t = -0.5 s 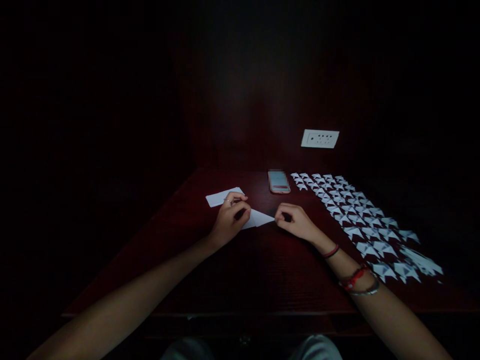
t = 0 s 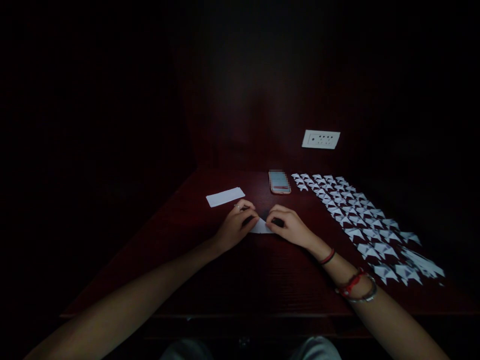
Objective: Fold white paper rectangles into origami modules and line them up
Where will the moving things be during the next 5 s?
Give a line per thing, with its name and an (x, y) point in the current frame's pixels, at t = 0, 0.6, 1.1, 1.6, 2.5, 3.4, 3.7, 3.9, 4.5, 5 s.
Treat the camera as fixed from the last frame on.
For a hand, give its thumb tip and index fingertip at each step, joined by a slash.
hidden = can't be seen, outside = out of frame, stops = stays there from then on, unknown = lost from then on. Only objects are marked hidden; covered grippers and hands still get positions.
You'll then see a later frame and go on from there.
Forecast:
small folded white paper: (261, 227) (267, 224) (283, 217) (272, 228) (265, 226) (268, 229) (266, 231) (264, 232) stops
left hand: (257, 218)/(259, 221) (258, 223)/(261, 225) (246, 213)/(250, 213) (262, 243)/(270, 231) (262, 237)/(267, 232) (254, 234)/(267, 232) (255, 233)/(265, 231) stops
right hand: (270, 224)/(269, 226) (273, 216)/(271, 220) (289, 208)/(288, 206) (282, 227)/(279, 221) (281, 218)/(277, 208) (277, 221)/(273, 220) (274, 228)/(269, 232) (274, 232)/(267, 236) (273, 236)/(266, 242) (273, 237)/(264, 243)

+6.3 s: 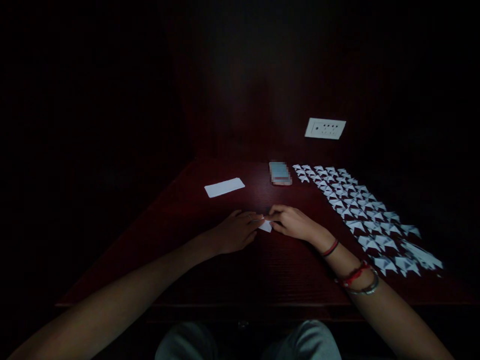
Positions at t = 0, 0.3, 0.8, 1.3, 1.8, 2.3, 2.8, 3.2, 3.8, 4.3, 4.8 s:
small folded white paper: (265, 226) (266, 225) (265, 223) (262, 213) (263, 216) (262, 212) (259, 213) (265, 202) (269, 216) stops
left hand: (257, 233)/(267, 222) (257, 232)/(266, 222) (260, 224)/(268, 212) (260, 212)/(263, 213) (257, 212)/(260, 215) (255, 210)/(259, 212) (252, 210)/(256, 211) (243, 197)/(249, 195) (260, 235)/(271, 229) (260, 234)/(271, 229) (253, 232)/(270, 228)
right hand: (274, 224)/(266, 222) (279, 224)/(276, 226) (271, 220)/(271, 220) (268, 211)/(266, 212) (271, 212)/(270, 214) (271, 211)/(267, 209) (268, 213)/(266, 217) (277, 204)/(276, 205) (275, 217)/(272, 210) (278, 208)/(275, 202) (276, 212)/(271, 211)

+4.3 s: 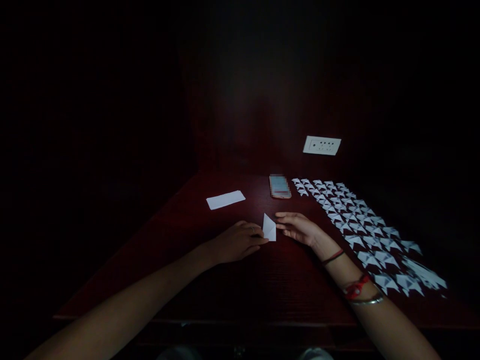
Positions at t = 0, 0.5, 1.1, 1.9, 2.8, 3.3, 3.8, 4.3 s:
left hand: (261, 248)/(272, 242) (254, 246)/(270, 241) (252, 247)/(269, 241) (259, 245)/(269, 241) (265, 244)/(271, 234) (267, 244)/(272, 234) (267, 232)/(269, 229) (263, 223)/(265, 224)
right hand: (279, 221)/(275, 215) (277, 226)/(272, 224) (272, 234)/(269, 234) (277, 230)/(269, 231) (282, 231)/(273, 232) (287, 229)/(275, 231) (277, 229)/(277, 229) (275, 223)/(274, 224)

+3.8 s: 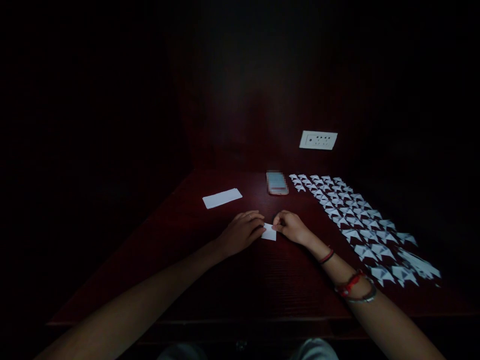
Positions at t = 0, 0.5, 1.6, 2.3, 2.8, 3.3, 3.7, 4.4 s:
small folded white paper: (269, 232) (263, 223) (265, 230) (258, 223) (267, 222) (265, 226) (268, 225) (270, 230)
left hand: (264, 230)/(266, 226) (260, 221)/(262, 222) (264, 226)/(265, 227) (254, 219)/(257, 220) (261, 226)/(261, 225) (259, 225)/(259, 229) (259, 227)/(262, 221) (261, 236)/(268, 234)
right hand: (275, 226)/(275, 227) (272, 220)/(271, 222) (270, 228)/(268, 230) (283, 220)/(282, 223) (276, 219)/(275, 223) (273, 223)/(272, 226) (275, 223)/(276, 227) (274, 230)/(269, 227)

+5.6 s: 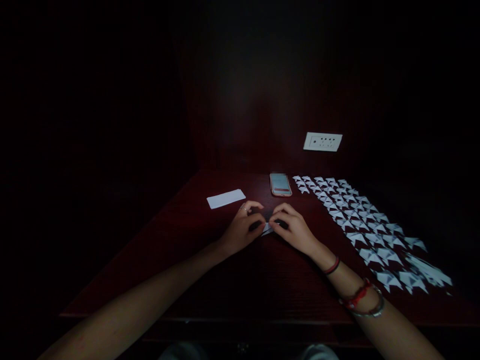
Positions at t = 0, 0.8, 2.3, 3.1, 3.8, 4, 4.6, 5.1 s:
small folded white paper: (267, 229) (269, 235) (283, 210) (279, 214) (268, 217) (268, 221) (266, 223) (264, 224)
left hand: (264, 225)/(267, 227) (265, 227)/(269, 229) (254, 217)/(256, 219) (253, 212)/(256, 214) (260, 221)/(261, 223) (260, 226)/(262, 227) (258, 221)/(261, 223) (256, 223)/(260, 225)
right hand: (273, 224)/(270, 225) (273, 227)/(271, 229) (292, 207)/(288, 210) (289, 208)/(287, 211) (277, 214)/(277, 212) (274, 224)/(270, 214) (275, 221)/(272, 216) (280, 222)/(279, 223)

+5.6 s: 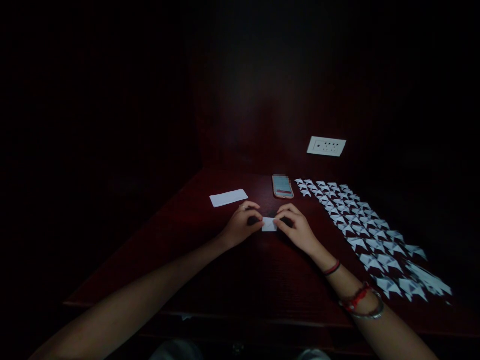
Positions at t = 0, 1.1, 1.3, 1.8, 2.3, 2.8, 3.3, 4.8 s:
left hand: (262, 223)/(263, 223) (261, 233)/(262, 221) (264, 233)/(262, 226) (261, 231)/(258, 228) (261, 225)/(266, 213) (257, 229)/(267, 226) (258, 241)/(253, 236) (260, 231)/(262, 225)
right hand: (278, 221)/(275, 223) (270, 234)/(270, 227) (272, 232)/(270, 229) (280, 238)/(277, 239) (268, 243)/(266, 234) (273, 238)/(267, 236) (277, 234)/(270, 234) (280, 221)/(278, 220)

